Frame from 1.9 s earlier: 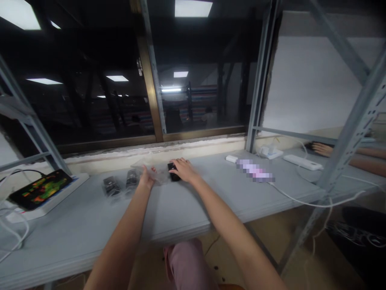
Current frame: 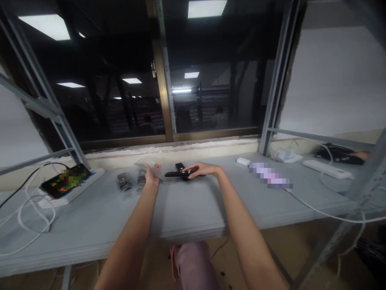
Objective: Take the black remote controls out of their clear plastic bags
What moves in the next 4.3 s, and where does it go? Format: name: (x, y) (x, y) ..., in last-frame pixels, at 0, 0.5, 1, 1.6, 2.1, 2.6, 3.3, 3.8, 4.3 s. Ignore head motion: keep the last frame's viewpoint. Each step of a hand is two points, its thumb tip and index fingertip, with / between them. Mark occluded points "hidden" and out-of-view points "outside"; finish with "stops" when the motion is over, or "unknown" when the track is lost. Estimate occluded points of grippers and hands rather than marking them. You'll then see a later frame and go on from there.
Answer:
black remote control: (178, 174) (175, 172) (166, 175) (166, 174) (168, 173) (160, 173) (148, 174) stops
clear plastic bag: (150, 168) (151, 171) (153, 163) (164, 173) (167, 173) (159, 174) (148, 174) stops
clear plastic bag: hidden hidden hidden hidden hidden hidden (175, 179) (172, 174) (173, 160)
left hand: (146, 165)/(154, 163) (149, 164)/(156, 161) (154, 163)/(164, 159) (158, 164)/(167, 161) (160, 163)/(159, 161) (153, 163)/(156, 159) (166, 170)/(167, 168) (163, 167)/(163, 166) unknown
right hand: (190, 179)/(182, 172) (178, 179)/(174, 171) (166, 190)/(161, 168) (168, 182)/(165, 169) (171, 171)/(170, 167) (153, 186)/(153, 182) (180, 188)/(175, 182) (178, 171)/(176, 172) (181, 156)/(175, 155)

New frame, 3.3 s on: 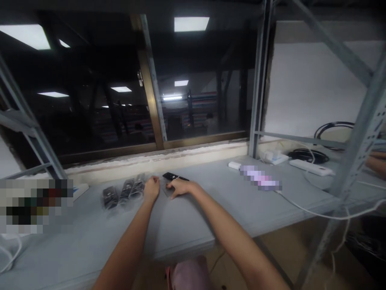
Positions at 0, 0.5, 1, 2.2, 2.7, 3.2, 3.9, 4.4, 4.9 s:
clear plastic bag: (166, 189) (163, 184) (164, 170) (158, 176) (146, 182) (150, 180) (156, 173) (151, 176) (147, 179)
right hand: (172, 199)/(167, 192) (170, 181)/(167, 182) (171, 165)/(165, 164) (166, 180)/(164, 173) (160, 194)/(152, 183) (162, 190)/(155, 177) (164, 185)/(162, 173) (174, 173)/(175, 174) (178, 175)/(180, 177)

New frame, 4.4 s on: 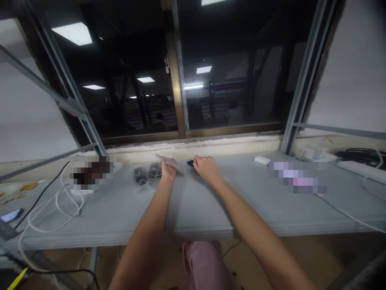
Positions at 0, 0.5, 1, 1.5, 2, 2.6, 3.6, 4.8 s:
black remote control: (198, 165) (198, 167) (198, 166) (185, 155) (189, 168) (193, 170) (180, 168) (184, 165)
clear plastic bag: (174, 161) (170, 163) (170, 163) (169, 164) (166, 165) (162, 167) hidden (184, 165)
right hand: (195, 161)/(196, 162) (200, 163)/(200, 165) (202, 170)/(200, 165) (192, 161)/(187, 154) (199, 169)/(192, 165) (201, 174)/(194, 168) (182, 177)/(180, 165) (187, 170)/(184, 160)

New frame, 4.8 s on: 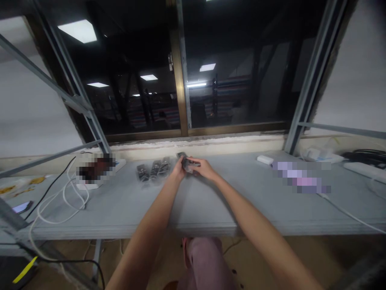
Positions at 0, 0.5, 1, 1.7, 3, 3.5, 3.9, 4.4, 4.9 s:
black remote control: (186, 163) (186, 160) (176, 165) (175, 167) (185, 168) (186, 168) (181, 162) (183, 160) (184, 158)
clear plastic bag: (186, 163) (187, 162) (177, 167) (175, 168) (185, 171) (186, 171) (181, 164) (183, 161) (182, 158)
left hand: (183, 156)/(191, 156) (188, 158)/(189, 159) (180, 162)/(173, 156) (196, 170)/(197, 169) (186, 165)/(184, 164) (189, 166)/(186, 167) (179, 156)/(181, 157) (178, 156)/(180, 159) (185, 156)/(185, 158)
right hand: (189, 168)/(186, 158) (190, 168)/(187, 163) (190, 171)/(184, 168) (202, 165)/(200, 164) (206, 168)/(203, 166) (203, 166)/(201, 166) (188, 166)/(188, 165) (190, 163)/(189, 162) (192, 162)/(188, 160)

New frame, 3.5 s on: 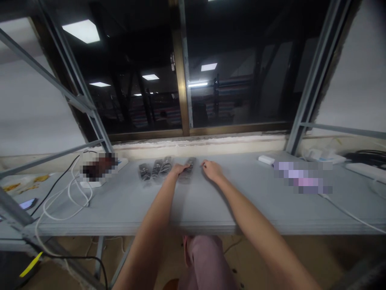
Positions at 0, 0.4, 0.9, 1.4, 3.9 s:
black remote control: (188, 168) (182, 161) (185, 159) (185, 157) (204, 164)
clear plastic bag: (187, 170) (183, 163) (185, 160) (184, 157) (184, 172)
left hand: (190, 165)/(188, 167) (181, 155)/(183, 156) (180, 155)/(182, 158) (186, 156)/(187, 157) (192, 170)/(192, 168)
right hand: (205, 166)/(202, 165) (189, 165)/(190, 164) (192, 162)/(190, 162) (194, 161)/(189, 159) (203, 169)/(200, 164)

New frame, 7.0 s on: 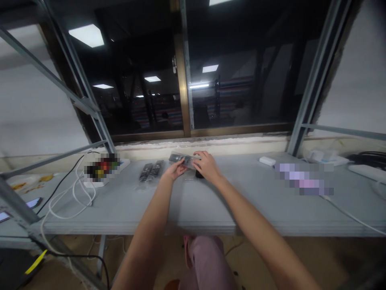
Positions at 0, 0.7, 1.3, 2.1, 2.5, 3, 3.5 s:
black remote control: (183, 161) (186, 159) (189, 159) (221, 145) (216, 157) (210, 167) (214, 164)
clear plastic bag: (182, 161) (183, 158) (181, 159) (176, 165) (189, 171) (189, 169) (192, 173)
left hand: (184, 160)/(185, 161) (179, 156)/(188, 158) (177, 157)/(179, 158) (175, 161)/(171, 159) (191, 166)/(179, 155) (186, 161)/(185, 157) (198, 166)/(192, 157)
right hand: (193, 164)/(192, 163) (197, 165)/(190, 161) (195, 164)/(190, 160) (237, 143)/(234, 142) (212, 155)/(212, 157) (209, 163)/(207, 162) (200, 170)/(198, 168)

